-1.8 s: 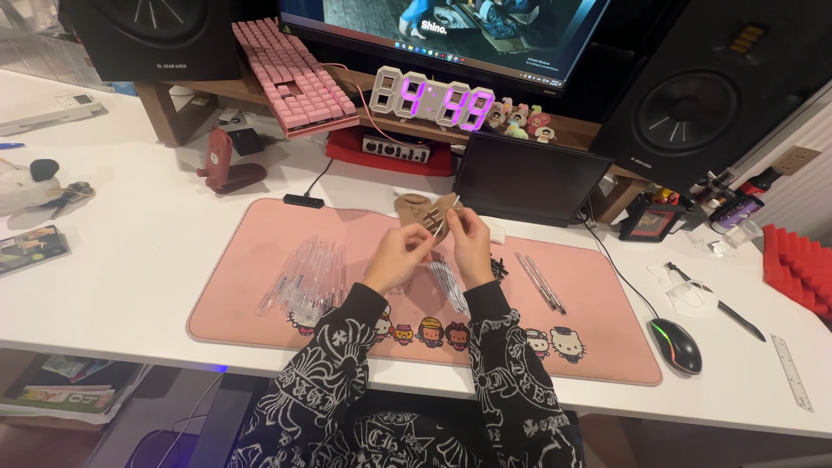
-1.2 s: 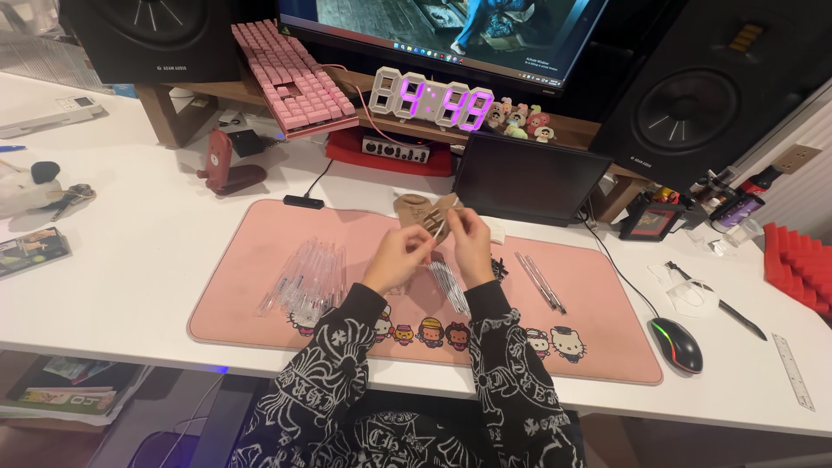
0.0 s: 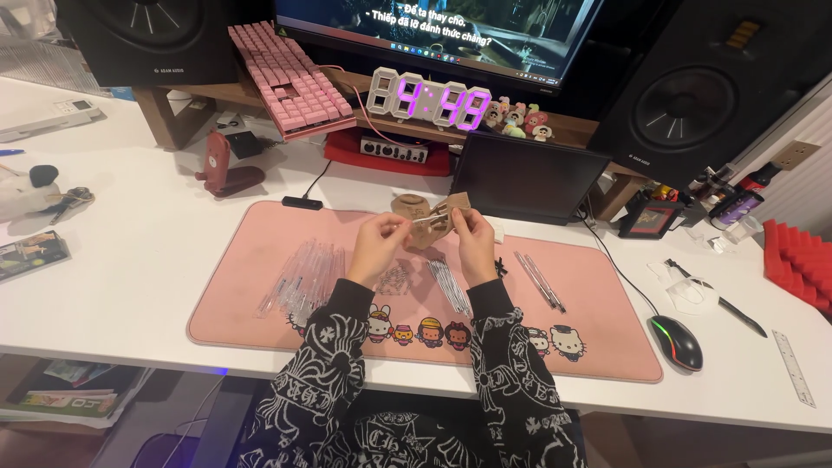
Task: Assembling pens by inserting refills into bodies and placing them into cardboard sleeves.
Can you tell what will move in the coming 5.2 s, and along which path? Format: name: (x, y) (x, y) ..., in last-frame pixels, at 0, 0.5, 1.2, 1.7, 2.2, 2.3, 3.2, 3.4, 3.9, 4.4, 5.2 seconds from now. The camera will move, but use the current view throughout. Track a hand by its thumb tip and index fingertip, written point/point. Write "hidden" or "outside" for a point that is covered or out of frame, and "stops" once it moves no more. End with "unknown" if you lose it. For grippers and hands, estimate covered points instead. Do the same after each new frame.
left hand: (410, 225)/(413, 223) (413, 217)/(415, 214) (416, 225)/(421, 226) (433, 239)/(436, 237) (430, 236)/(435, 239) (430, 237)/(435, 242) (427, 233)/(428, 235) (431, 239)/(433, 238) (419, 226)/(421, 223) (412, 216)/(413, 213) (428, 241)/(430, 235)
right hand: (451, 208)/(447, 210) (425, 220)/(425, 222) (431, 217)/(427, 217) (440, 213)/(436, 216) (439, 212)/(434, 218) (446, 210)/(441, 214) (427, 220)/(424, 222) (437, 216)/(432, 218) (451, 209)/(444, 210) (429, 217)/(426, 216) (435, 218)/(431, 220)

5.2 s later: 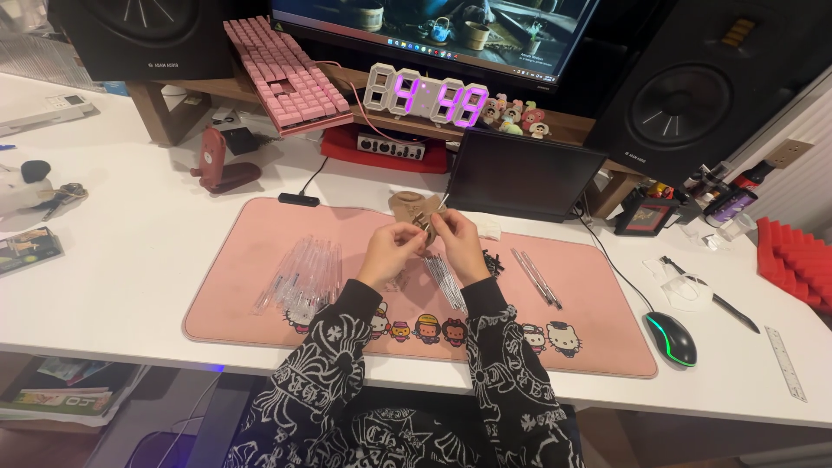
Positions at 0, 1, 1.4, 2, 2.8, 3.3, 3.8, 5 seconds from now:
thin white pen refill: (434, 214) (434, 213) (430, 221) (400, 208) (386, 204) (403, 210) (427, 205) (483, 206)
left hand: (425, 238)/(426, 233) (427, 237)/(430, 235) (422, 232)/(419, 229) (397, 206)/(399, 205) (382, 200)/(384, 201) (398, 208)/(397, 206) (412, 221)/(407, 215) (421, 244)/(426, 240)
right hand: (432, 215)/(428, 218) (428, 216)/(426, 220) (450, 206)/(445, 208) (425, 217)/(424, 216) (410, 196)/(406, 195) (420, 224)/(412, 207) (444, 207)/(436, 200) (500, 200)/(513, 191)

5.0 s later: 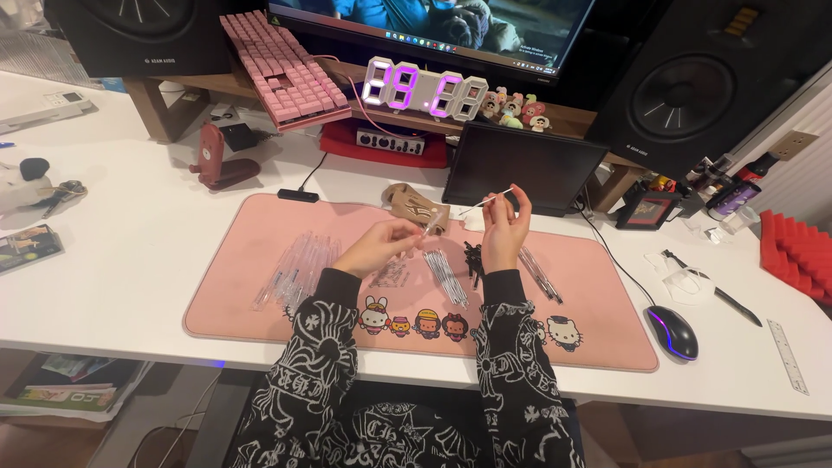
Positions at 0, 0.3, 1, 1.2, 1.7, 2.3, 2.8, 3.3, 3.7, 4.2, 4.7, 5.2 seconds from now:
thin white pen refill: (484, 202) (477, 204) (472, 205) (470, 205) (467, 207) (432, 221) (430, 223) hidden hidden hidden hidden hidden
clear plastic pen body: (421, 234) (428, 239) (426, 238) (425, 238) (426, 238) (422, 233) (421, 232) (383, 220) (370, 229) (368, 231) (369, 229) hidden
left hand: (421, 240)/(426, 236) (425, 246)/(431, 241) (423, 244)/(427, 240) (422, 246)/(428, 243) (424, 246)/(428, 244) (420, 241)/(427, 237) (417, 238)/(424, 234) (382, 229)/(379, 227) (368, 240)/(360, 240) (369, 243)/(360, 238) (372, 242)/(363, 240) (382, 215)/(370, 221)
right hand: (500, 195)/(513, 185) (499, 193)/(511, 184) (490, 195)/(504, 183) (488, 196)/(502, 184) (485, 196)/(498, 184) (447, 206)/(449, 197) (449, 206)/(441, 201) (477, 234)/(480, 230) (474, 244)/(477, 240) (504, 246)/(506, 242) (494, 247)/(499, 249) (523, 214)/(525, 215)

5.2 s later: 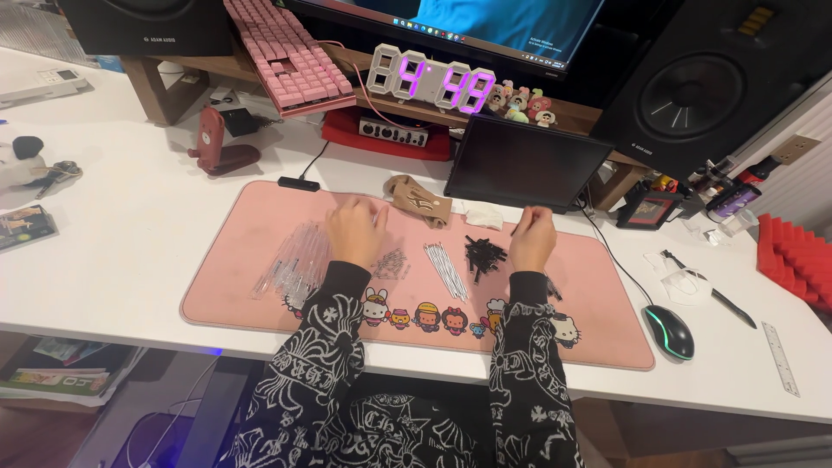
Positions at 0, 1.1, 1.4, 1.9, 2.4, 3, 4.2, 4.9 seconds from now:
brown printed paper sleeve: (419, 199) (400, 192) (413, 193) (414, 201) (418, 200) stops
left hand: (386, 208)/(373, 214) (383, 200)/(385, 204) (396, 202)/(400, 207) (422, 219)/(423, 223) (414, 209)/(417, 220) (413, 212)/(416, 210) stops
right hand: (527, 211)/(529, 213) (407, 199)/(410, 196) (431, 187)/(429, 180) (425, 205)/(422, 204) (424, 210)/(422, 206) (428, 208)/(433, 209) stops

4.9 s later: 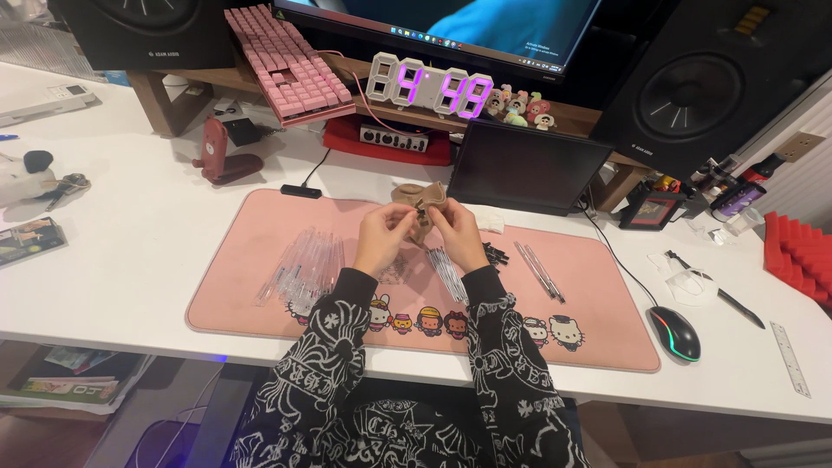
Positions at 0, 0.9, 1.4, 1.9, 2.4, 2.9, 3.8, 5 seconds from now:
left hand: (415, 216)/(417, 210) (417, 217)/(419, 218) (421, 219)/(421, 219) (422, 220)/(419, 220) (408, 208)/(412, 206) (416, 219)/(416, 216) (414, 212)/(414, 206) (423, 215)/(430, 234)

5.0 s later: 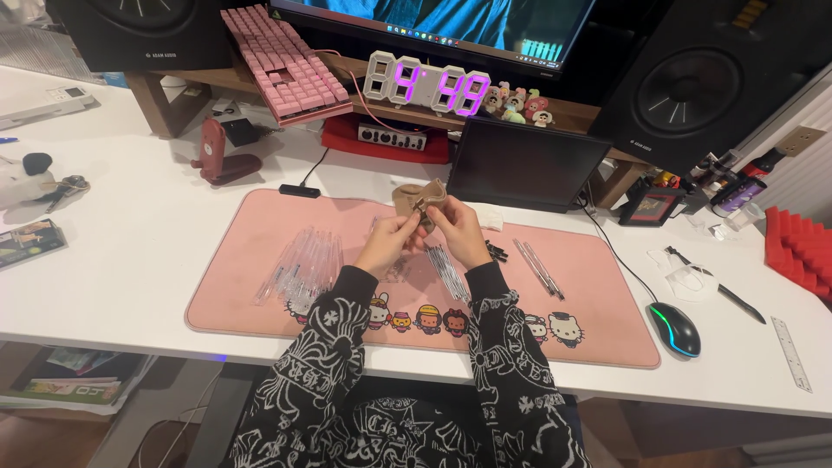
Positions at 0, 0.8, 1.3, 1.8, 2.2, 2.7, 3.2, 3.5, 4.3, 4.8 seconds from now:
left hand: (421, 214)/(428, 232) (417, 213)/(422, 225) (420, 220)/(418, 219) (416, 215)/(419, 223) (412, 212)/(420, 229) (417, 217)/(420, 222) (413, 213)/(419, 231) (423, 216)/(418, 222) (415, 209)/(415, 206) (419, 218)/(421, 214)

